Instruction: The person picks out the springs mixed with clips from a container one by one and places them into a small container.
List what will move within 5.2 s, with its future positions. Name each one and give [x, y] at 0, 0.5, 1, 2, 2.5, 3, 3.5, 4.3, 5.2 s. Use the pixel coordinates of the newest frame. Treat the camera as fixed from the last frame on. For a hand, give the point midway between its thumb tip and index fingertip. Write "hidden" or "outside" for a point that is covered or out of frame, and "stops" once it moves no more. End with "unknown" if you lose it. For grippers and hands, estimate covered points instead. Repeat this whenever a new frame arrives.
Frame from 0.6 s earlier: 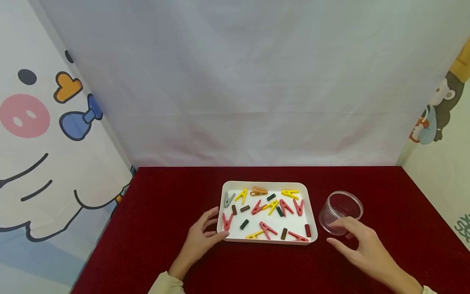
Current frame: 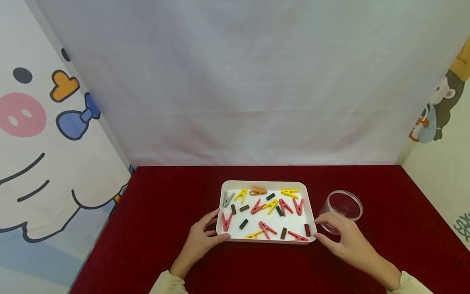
brown spring: [283, 234] [283, 234] [283, 234] [283, 234] [283, 234] [283, 234] [285, 231] [285, 227] [288, 224]
right hand: [306, 225] [299, 224] [294, 222] [282, 223] [278, 226] [276, 227] [277, 228] [279, 224] [281, 222]

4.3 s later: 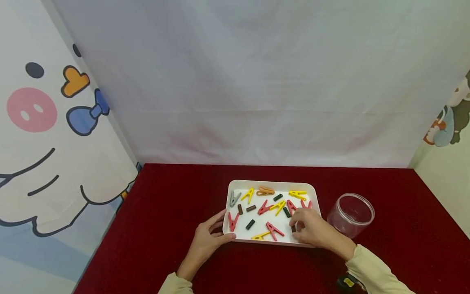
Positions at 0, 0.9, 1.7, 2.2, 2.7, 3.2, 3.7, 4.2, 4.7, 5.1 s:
brown spring: [293, 229] [296, 226] [300, 224] [303, 222] [307, 221] [310, 221] [317, 218] [324, 215] [330, 214] [334, 213]
right hand: [286, 226] [289, 224] [292, 221] [295, 220] [298, 219] [300, 217] [307, 215] [313, 212] [318, 211] [324, 210]

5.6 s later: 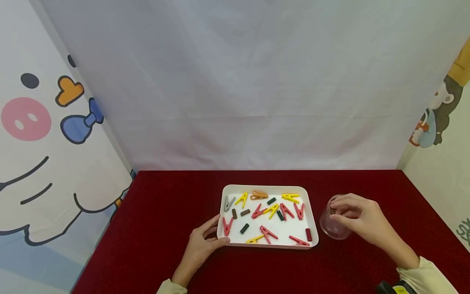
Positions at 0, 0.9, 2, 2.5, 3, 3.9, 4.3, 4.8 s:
right hand: [322, 209] [331, 206] [334, 206] [328, 205] [321, 207] [311, 211] [309, 212] [303, 216]

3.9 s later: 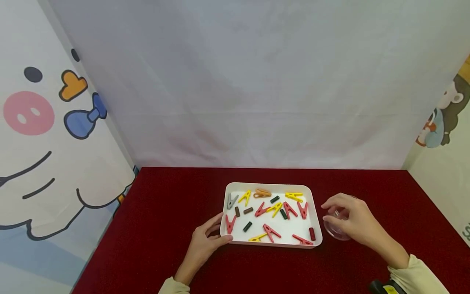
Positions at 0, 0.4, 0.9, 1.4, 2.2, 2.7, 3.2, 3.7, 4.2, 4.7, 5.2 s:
dark red spring: [312, 234] [312, 234] [312, 234] [312, 234] [312, 234] [312, 233] [310, 231] [312, 227] [313, 226] [315, 224] [316, 222]
right hand: [315, 210] [313, 211] [307, 215] [303, 218] [299, 225] [301, 228] [301, 228] [301, 227] [303, 226] [305, 224] [306, 221]

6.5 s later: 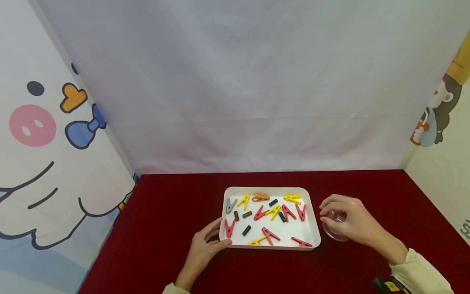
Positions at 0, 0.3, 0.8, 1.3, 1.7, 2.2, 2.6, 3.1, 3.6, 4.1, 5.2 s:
dark red spring: [323, 215] [328, 214] [332, 212] [337, 211] hidden hidden hidden hidden hidden hidden hidden
right hand: [314, 214] [318, 213] [324, 212] [326, 211] [329, 210] [333, 210] [334, 210] [334, 211] [334, 210] [327, 207] [312, 207]

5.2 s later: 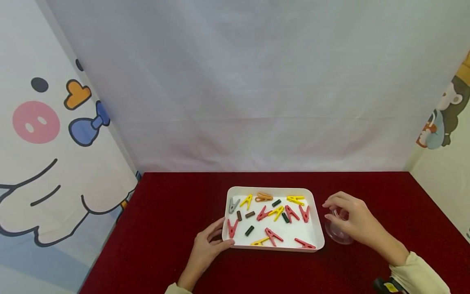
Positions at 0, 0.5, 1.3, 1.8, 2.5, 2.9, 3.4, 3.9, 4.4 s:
right hand: [316, 209] [312, 209] [302, 209] [298, 210] [292, 212] [288, 212] [283, 212] [281, 212] [279, 212]

